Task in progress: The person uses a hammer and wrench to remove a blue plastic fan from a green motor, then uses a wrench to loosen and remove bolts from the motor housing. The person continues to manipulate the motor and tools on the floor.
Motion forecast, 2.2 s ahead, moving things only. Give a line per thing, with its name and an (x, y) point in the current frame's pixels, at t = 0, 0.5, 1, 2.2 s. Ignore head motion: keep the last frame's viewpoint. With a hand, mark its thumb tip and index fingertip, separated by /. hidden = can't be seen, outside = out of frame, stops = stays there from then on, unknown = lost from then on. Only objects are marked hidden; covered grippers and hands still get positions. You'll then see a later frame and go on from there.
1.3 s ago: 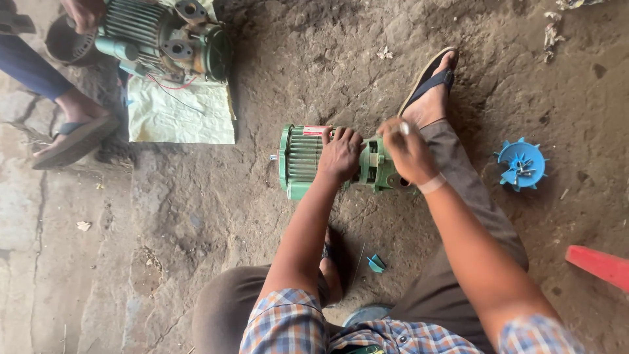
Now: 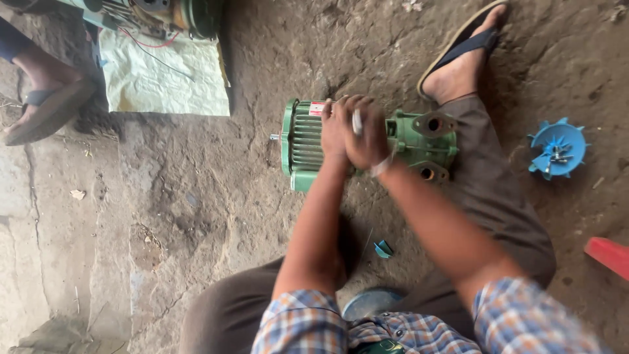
silver metal wrench: (357, 123) (399, 215) (391, 209) (392, 206)
dark green smartphone: (378, 348) (378, 348) (378, 348) (144, 347)
left hand: (370, 121)/(369, 99) (371, 99)/(371, 103) (356, 208)/(379, 206) outside/(121, 333)
right hand: (370, 95)/(371, 112) (389, 199)/(387, 200) (379, 196)/(381, 200) (399, 222)/(389, 202)

